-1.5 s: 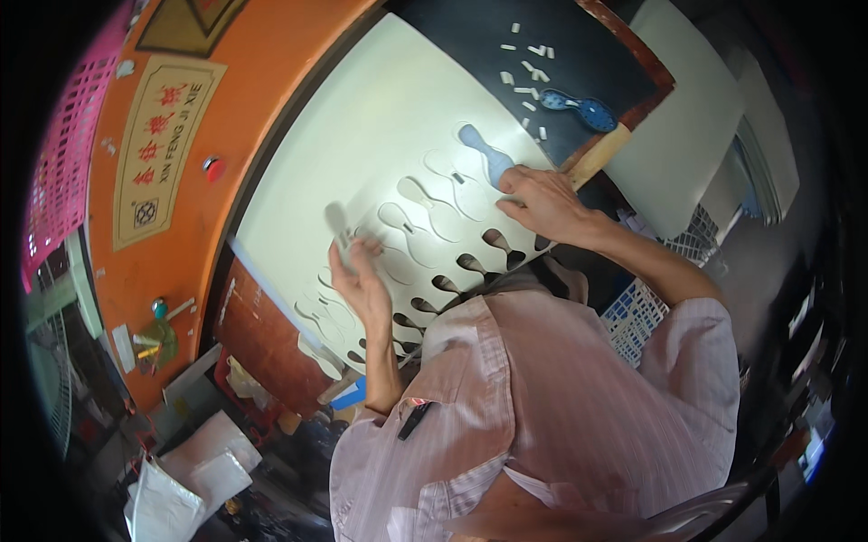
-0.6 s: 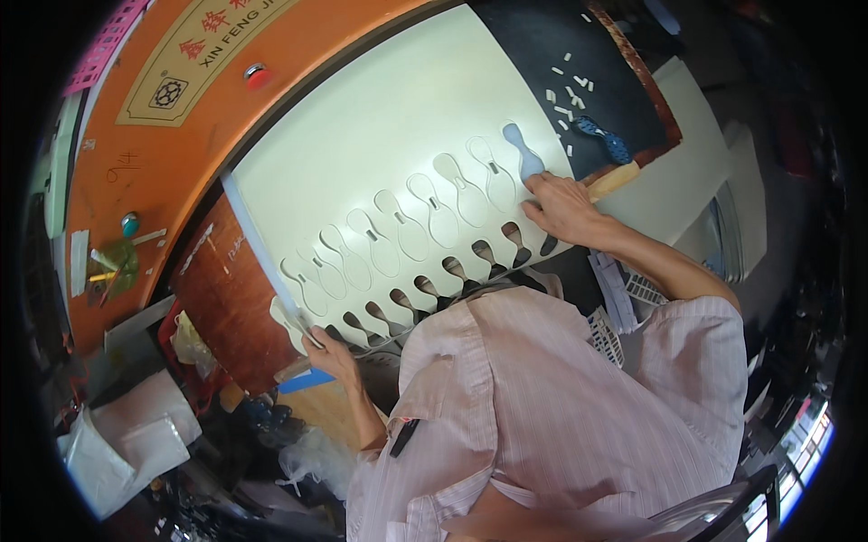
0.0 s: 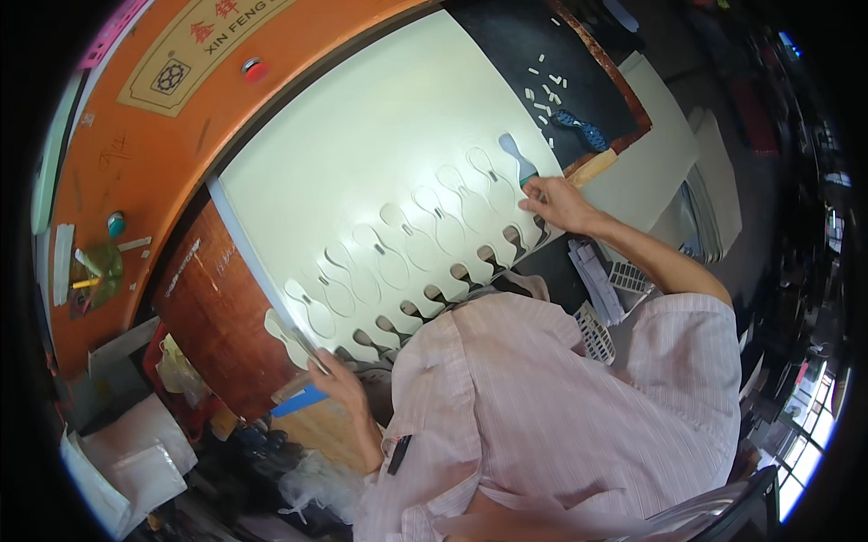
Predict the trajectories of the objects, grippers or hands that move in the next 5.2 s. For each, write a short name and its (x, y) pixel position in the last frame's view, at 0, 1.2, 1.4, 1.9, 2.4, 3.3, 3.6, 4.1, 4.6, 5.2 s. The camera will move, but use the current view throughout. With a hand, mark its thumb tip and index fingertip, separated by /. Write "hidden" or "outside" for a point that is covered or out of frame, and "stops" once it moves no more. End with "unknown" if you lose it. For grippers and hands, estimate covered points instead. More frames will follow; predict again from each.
large cream sheet with cutouts: (387, 176) (398, 174) (395, 172) (403, 170) (403, 161) (394, 171) (393, 175) (395, 169) (391, 174) (385, 177)
bunch of cream peanut-shaped cutouts: (309, 351) (377, 232) (424, 220) (439, 204) (424, 212) (401, 268) (382, 248) (419, 227) (390, 239) (366, 257)
left hand: (319, 350)/(326, 352) (394, 226)/(380, 217) (435, 233)/(428, 224) (455, 211)/(437, 208) (431, 215)/(422, 204) (408, 275)/(401, 257) (392, 251)/(386, 244) (444, 236)/(412, 232) (398, 248)/(373, 242) (372, 258)/(366, 246)
right hand: (522, 203)/(531, 195) (497, 218)/(498, 208) (478, 223)/(478, 232) (481, 208)/(484, 232) (455, 208)/(451, 188) (487, 249)/(486, 241) (454, 241)/(454, 250) (459, 218)/(474, 248) (431, 234)/(435, 256) (440, 256)/(444, 250)

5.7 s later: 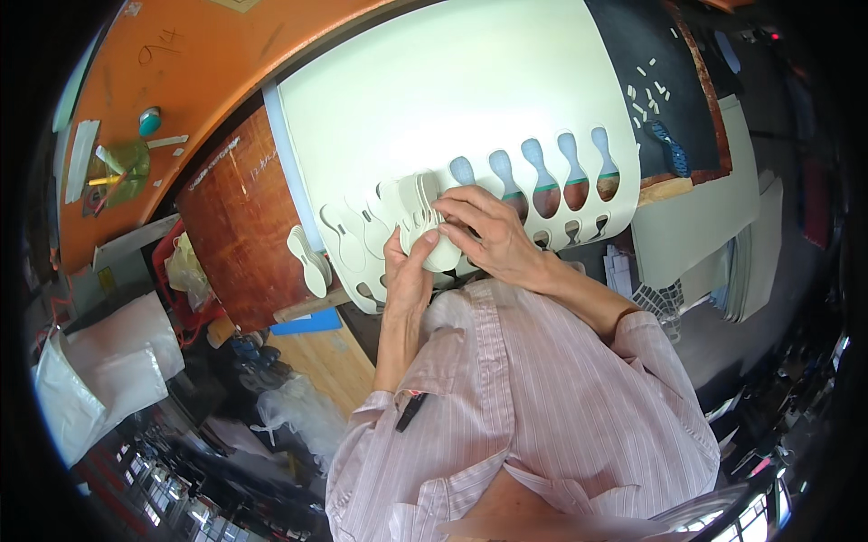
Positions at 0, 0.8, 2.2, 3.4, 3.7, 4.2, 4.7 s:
bunch of cream peanut-shaped cutouts: (423, 217) (427, 202) (369, 225) (389, 232) (405, 266) (335, 272) (366, 219)
left hand: (431, 229)/(426, 205) (445, 216)/(415, 199) (391, 236)/(374, 212) (415, 242)/(402, 222) (425, 288)/(417, 265) (367, 280)/(360, 272) (389, 230)/(344, 217)
right hand: (445, 231)/(438, 209) (462, 208)/(465, 227) (399, 232)/(393, 205) (421, 236)/(404, 222) (447, 274)/(424, 271) (462, 260)/(457, 256) (400, 224)/(408, 241)

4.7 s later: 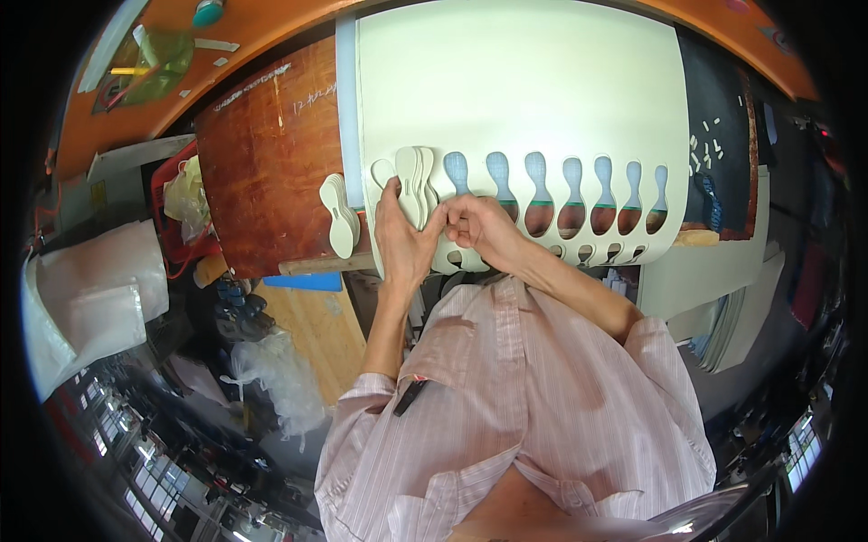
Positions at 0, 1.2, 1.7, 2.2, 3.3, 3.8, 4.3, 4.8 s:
blue peanut-shaped cutting die: (711, 201) (711, 201) (711, 201) (711, 201) (704, 193) (711, 185) (627, 116) (627, 116)
bunch of cream peanut-shaped cutouts: (415, 186) (314, 206) (315, 217) (322, 219) (318, 213) stops
left hand: (436, 204)/(390, 178) (313, 213)/(317, 192) (333, 235)/(298, 210) (330, 241)/(306, 218) (366, 226)/(357, 223) (363, 148)/(352, 153) (359, 153)/(354, 158) (361, 157)/(355, 167)
right hand: (452, 201)/(456, 221) (418, 224)/(420, 226) (430, 221)/(430, 223) (434, 219)/(430, 220) (700, 200)/(723, 195) (708, 189)/(717, 182) (674, 87)/(692, 90) (666, 87)/(676, 89)

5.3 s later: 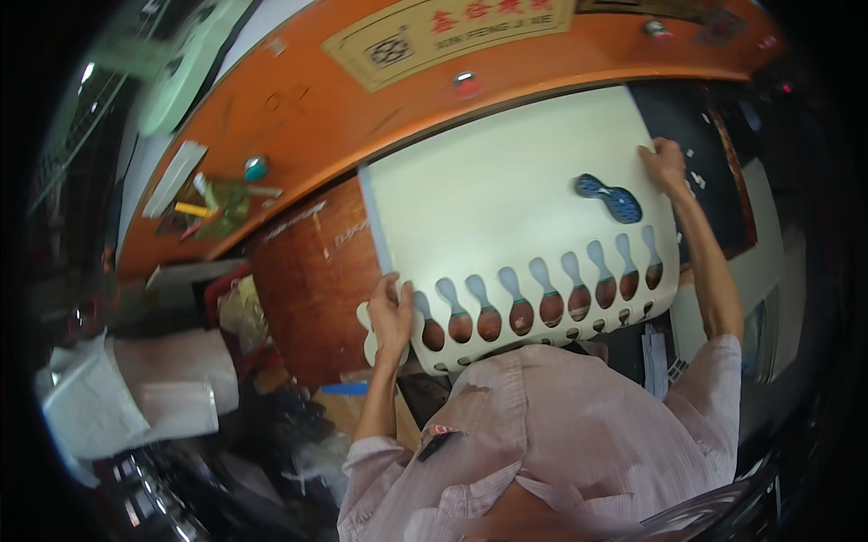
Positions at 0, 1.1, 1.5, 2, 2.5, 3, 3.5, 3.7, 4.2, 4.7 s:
blue peanut-shaped cutting die: (609, 198) (609, 198) (609, 195) (429, 231) (402, 246) (390, 237) (388, 228) (388, 228) hidden hidden
large cream sheet with cutouts: (515, 224) (524, 224) (519, 232) (515, 229) (510, 227) (507, 229) (522, 244) (529, 237) (531, 224) (526, 226)
reddish wooden sliding board: (315, 285) (315, 285) (315, 285) (315, 285) (315, 285) (315, 285) (309, 291) (302, 284) (292, 276) (298, 279)
left hand: (405, 285)/(396, 279) (402, 260)/(397, 271) (404, 285)/(400, 292) (409, 284)/(405, 292) (413, 285)/(410, 294) (418, 322)/(411, 315) (421, 306)/(406, 297) (415, 290)/(396, 278) (401, 254)/(389, 244) (403, 257)/(390, 244)
right hand: (640, 148)/(648, 152) (646, 132)/(648, 137) (619, 215)/(617, 179) (442, 255)/(448, 218) (420, 279)/(425, 235) (411, 270)/(416, 224) (592, 193)/(597, 180) (712, 175)/(704, 171) (720, 156)/(715, 155) (683, 203)/(681, 203)

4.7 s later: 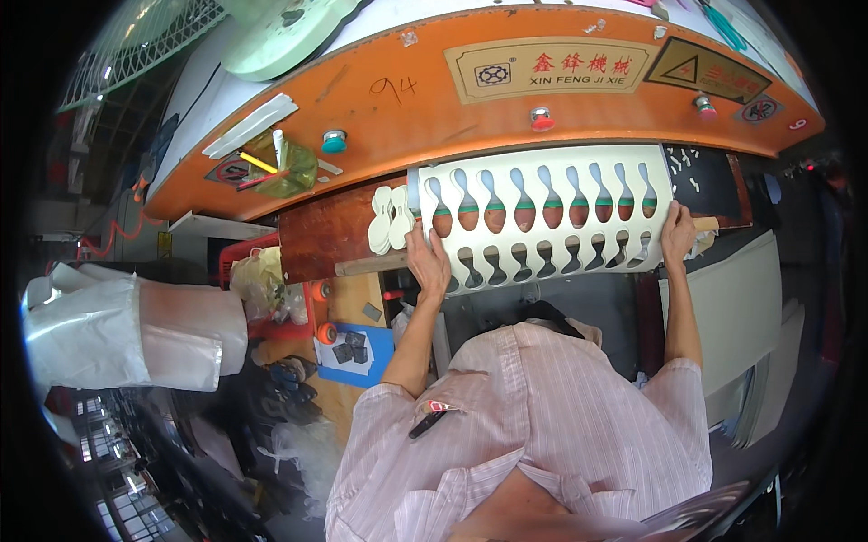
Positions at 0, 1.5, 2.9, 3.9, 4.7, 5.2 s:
blue peanut-shaped cutting die: hidden (467, 217) hidden hidden (486, 202) (501, 197)
large cream sheet with cutouts: (540, 217) (530, 227) (569, 236) (553, 228) (552, 235) (552, 235)
reddish wooden sliding board: (332, 236) (338, 244) (338, 244) (330, 244) (353, 234) (353, 234)
left hand: (431, 231)/(421, 220) (435, 244)/(431, 220) (460, 245)/(454, 231) (466, 253)/(461, 243) (462, 217)/(455, 190) (489, 219)/(480, 206)
right hand: (674, 202)/(674, 207) (469, 255)/(478, 216) (761, 243)/(756, 242) (685, 255)/(685, 253) (491, 224)/(498, 198) (502, 218)/(508, 194)

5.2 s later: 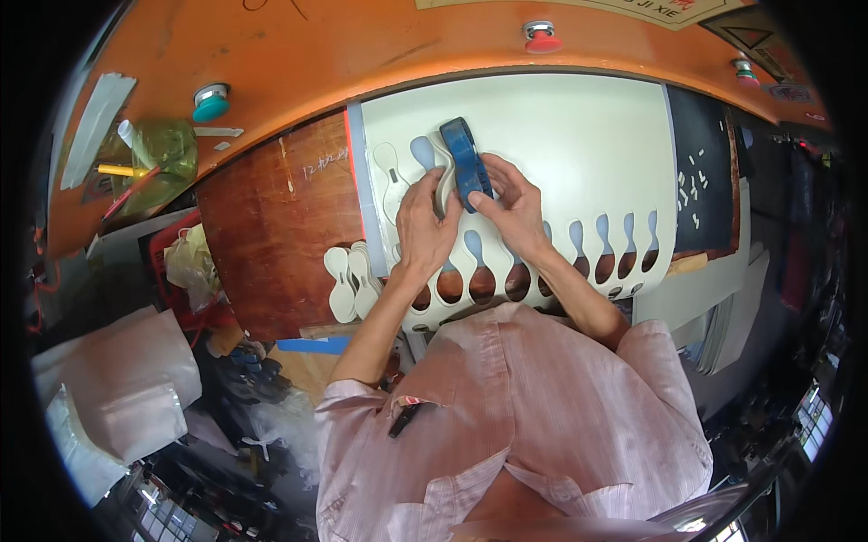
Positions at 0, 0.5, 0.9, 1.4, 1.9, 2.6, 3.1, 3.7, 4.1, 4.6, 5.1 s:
blue peanut-shaped cutting die: (467, 164) (502, 156) (469, 149) (462, 139) (462, 139) (462, 139) (462, 139) (442, 186) (465, 164) (461, 168) (687, 202)
large cream sheet with cutouts: (526, 187) (526, 187) (526, 187) (526, 172) (531, 172) (528, 165) (515, 193) (512, 174) stops
reddish wooden sliding board: (278, 228) (278, 228) (278, 228) (268, 230) (253, 230) (252, 226) (271, 242) (272, 228) stops
single cream peanut-shaped cutout: (445, 176) (431, 170) (430, 166) (432, 184) (432, 184) (432, 184) (432, 184) (432, 184) (432, 184) (432, 184) hidden
single cream peanut-shaped cutout: hidden hidden hidden hidden hidden hidden hidden hidden (443, 188) (439, 190) (424, 180)
left hand: (449, 193)/(437, 170) (428, 183)/(424, 173) (426, 185)/(411, 163) (437, 252)/(433, 241) (428, 203)/(407, 187) (419, 186)/(407, 175) (421, 246)/(400, 221) (427, 202)/(421, 167) (420, 203)/(417, 169) (440, 193)/(434, 191) (434, 195)/(422, 178)
right hand: (467, 198)/(476, 157) (505, 191)/(514, 156) (460, 185)/(485, 141) (480, 174)/(508, 133) (762, 194)/(756, 184) (688, 209)/(682, 205) (638, 223)/(664, 221) (440, 221)/(455, 180) (480, 196)/(477, 161) (482, 194)/(476, 164) (712, 235)/(690, 205)

